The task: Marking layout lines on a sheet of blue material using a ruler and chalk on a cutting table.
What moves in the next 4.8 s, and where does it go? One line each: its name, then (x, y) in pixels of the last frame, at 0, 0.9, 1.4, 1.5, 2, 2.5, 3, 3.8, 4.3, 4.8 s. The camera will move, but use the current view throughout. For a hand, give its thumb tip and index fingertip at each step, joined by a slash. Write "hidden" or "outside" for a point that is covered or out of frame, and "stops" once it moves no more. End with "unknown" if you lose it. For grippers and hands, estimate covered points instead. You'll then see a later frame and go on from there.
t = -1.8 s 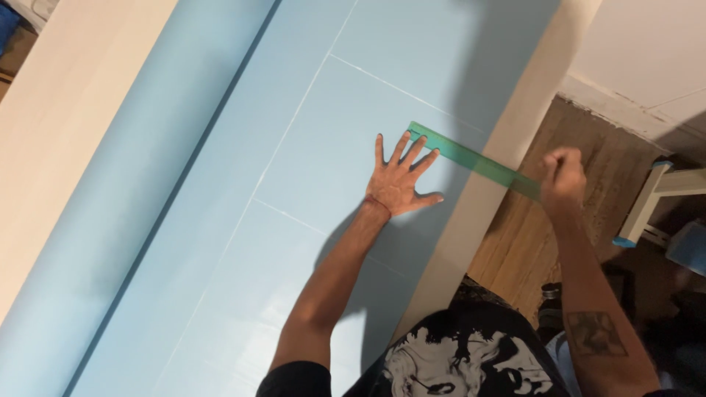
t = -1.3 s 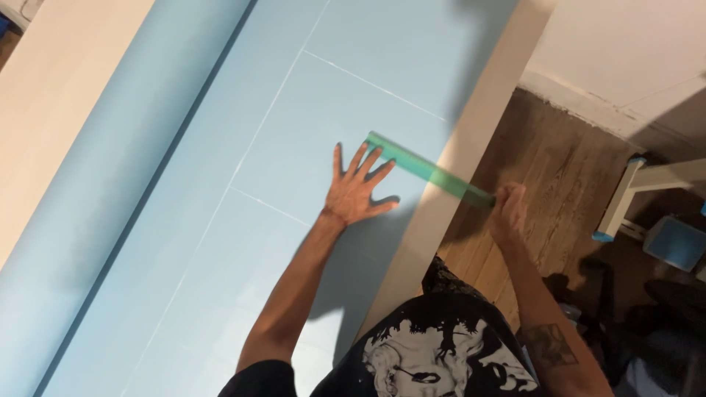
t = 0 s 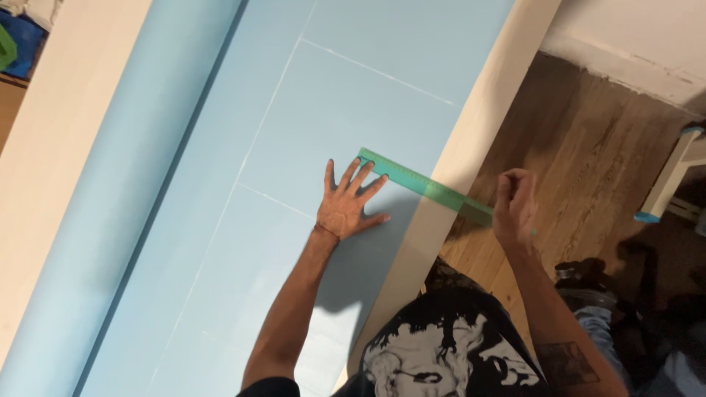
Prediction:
green transparent ruler: (443, 194) (433, 192) (433, 192) (433, 192) (433, 192) (433, 192) (433, 197) (414, 239) (417, 246) (418, 247)
left hand: (390, 218)/(388, 178) (390, 217)/(385, 175) (389, 215)/(384, 174) (389, 216)/(384, 175) (388, 216)/(384, 176) (388, 216)/(383, 176) (387, 219)/(383, 177) (366, 266)/(360, 225) (366, 265)/(363, 229) (366, 265)/(363, 231)
right hand: (507, 177)/(507, 177) (372, 143)/(374, 135) (368, 142)/(370, 137) (369, 140)/(372, 135) (371, 135)/(375, 129) (369, 140)/(373, 133) (499, 177)/(500, 178) (474, 240)/(475, 241) (475, 247)/(477, 247) (476, 246)/(478, 247)

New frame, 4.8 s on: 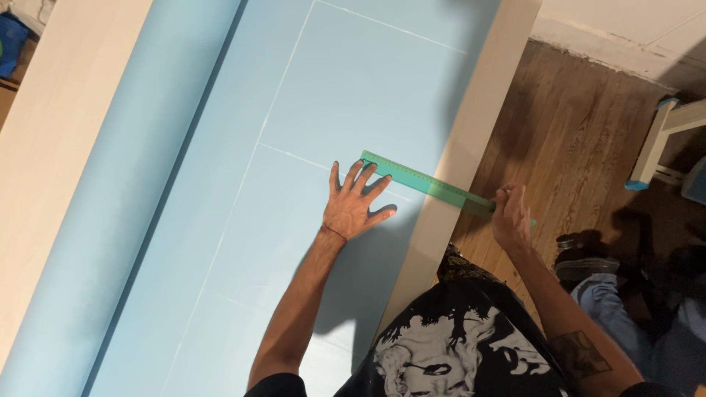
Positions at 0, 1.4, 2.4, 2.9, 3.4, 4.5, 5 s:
green transparent ruler: (446, 192) (431, 189) (431, 189) (431, 189) (437, 189) (517, 136) (530, 112)
small red chalk piece: hidden (372, 144) (376, 142) (377, 143) (404, 110) (548, 104) (574, 54)
left hand: (397, 212)/(391, 178) (395, 207)/(385, 176) (395, 209)/(388, 176) (396, 209)/(390, 176) (397, 209)/(391, 178) (475, 159)/(468, 157) (502, 138)/(491, 143)
right hand: (500, 190)/(501, 192) (372, 146)/(372, 142) (372, 144)/(374, 139) (376, 147)/(378, 142) (408, 114)/(408, 105) (547, 108)/(543, 106) (575, 55)/(567, 57)

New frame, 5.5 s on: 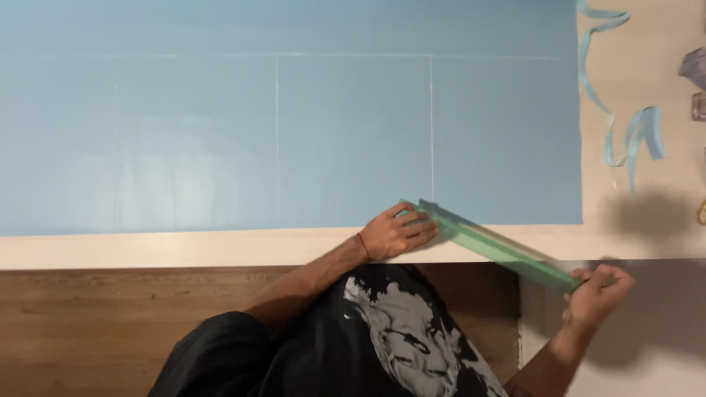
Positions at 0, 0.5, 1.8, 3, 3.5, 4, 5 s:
green transparent ruler: (491, 248) (519, 187) (520, 164) stops
small red chalk piece: hidden hidden (597, 183) (593, 182) (454, 145) (431, 155) (544, 159)
left hand: (429, 232)/(437, 231) (451, 194)/(464, 183) (498, 198)/(491, 170) stops
right hand: (607, 271)/(605, 272) (633, 190)/(632, 184) (592, 181)/(588, 183) (590, 179)/(589, 178) (451, 147)/(451, 145) (433, 157)/(439, 158) (552, 165)/(555, 166)

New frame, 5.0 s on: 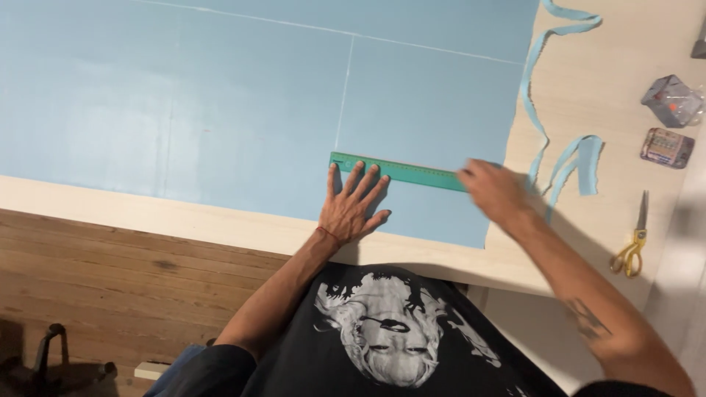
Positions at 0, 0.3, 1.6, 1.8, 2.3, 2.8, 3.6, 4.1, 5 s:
green transparent ruler: (422, 175) (422, 175) (471, 197) (458, 200) (442, 196) (259, 162) (239, 149) (239, 148) (233, 147)
small red chalk piece: (460, 174) (530, 172) (552, 218) (559, 203) (463, 199) (361, 195) (341, 194) (340, 189) (333, 176)
left hand: (390, 212)/(389, 178) (391, 213)/(391, 180) (357, 216)/(352, 186) (365, 230)/(370, 199) (353, 208)/(351, 181) (198, 169)/(173, 151) (221, 191)/(210, 152) stops
right hand: (467, 182)/(468, 184) (530, 173)/(531, 170) (554, 214)/(556, 213) (560, 201)/(563, 197) (571, 214)/(569, 207) (361, 195)/(361, 185) (339, 192)/(340, 191) (339, 189)/(338, 189) (334, 175)/(335, 175)

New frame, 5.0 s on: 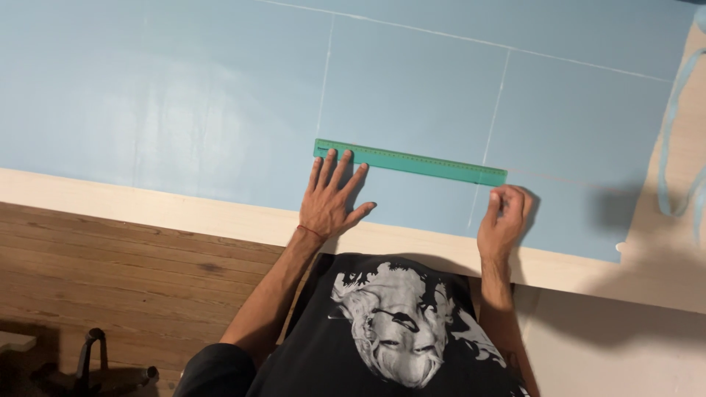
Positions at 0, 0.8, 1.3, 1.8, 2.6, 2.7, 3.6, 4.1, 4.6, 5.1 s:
green transparent ruler: (410, 163) (410, 163) (410, 163) (410, 163) (418, 189) (417, 190) (378, 198) (282, 173) (280, 206) (279, 219)
small red chalk piece: (495, 192) (314, 138) (348, 144) (510, 168) (510, 219) (507, 219) hidden hidden hidden hidden
left hand: (378, 204)/(368, 164) (380, 206)/(366, 166) (379, 209)/(366, 166) (384, 210)/(368, 165) (359, 207)/(341, 179) (357, 203)/(337, 178) (300, 206)/(282, 198) (208, 177)/(192, 165) (240, 165)/(231, 138) (258, 174)/(257, 145)
right hand: (496, 191)/(498, 192) (316, 138)/(320, 142) (349, 146)/(353, 150) (515, 167)/(520, 176) (510, 218)/(509, 215) (508, 217)/(508, 213) (490, 201)/(489, 200) (391, 198)/(392, 195) (326, 287)/(327, 282) (294, 292)/(296, 291)

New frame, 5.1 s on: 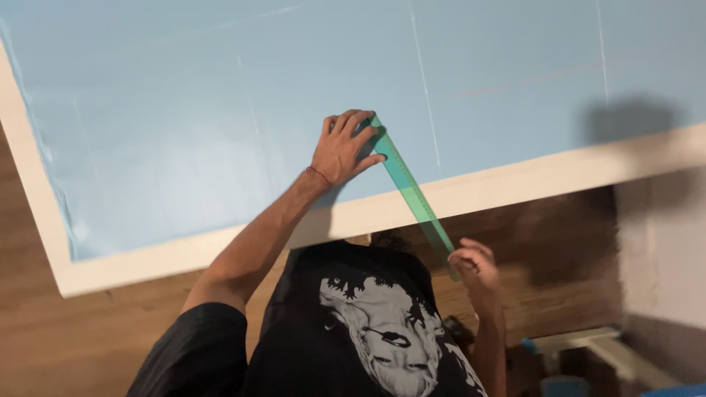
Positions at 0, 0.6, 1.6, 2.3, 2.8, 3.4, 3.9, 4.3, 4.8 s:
left hand: (387, 159)/(374, 134) (382, 165)/(394, 140) (366, 195)/(397, 159) stops
right hand: (453, 261)/(452, 260) (381, 197)/(387, 198) (372, 203)/(374, 205) (371, 201)/(375, 204) (415, 114)/(417, 116) (402, 105)/(408, 105) (403, 108)/(408, 106) (407, 106)/(413, 105) (404, 112)/(412, 110)

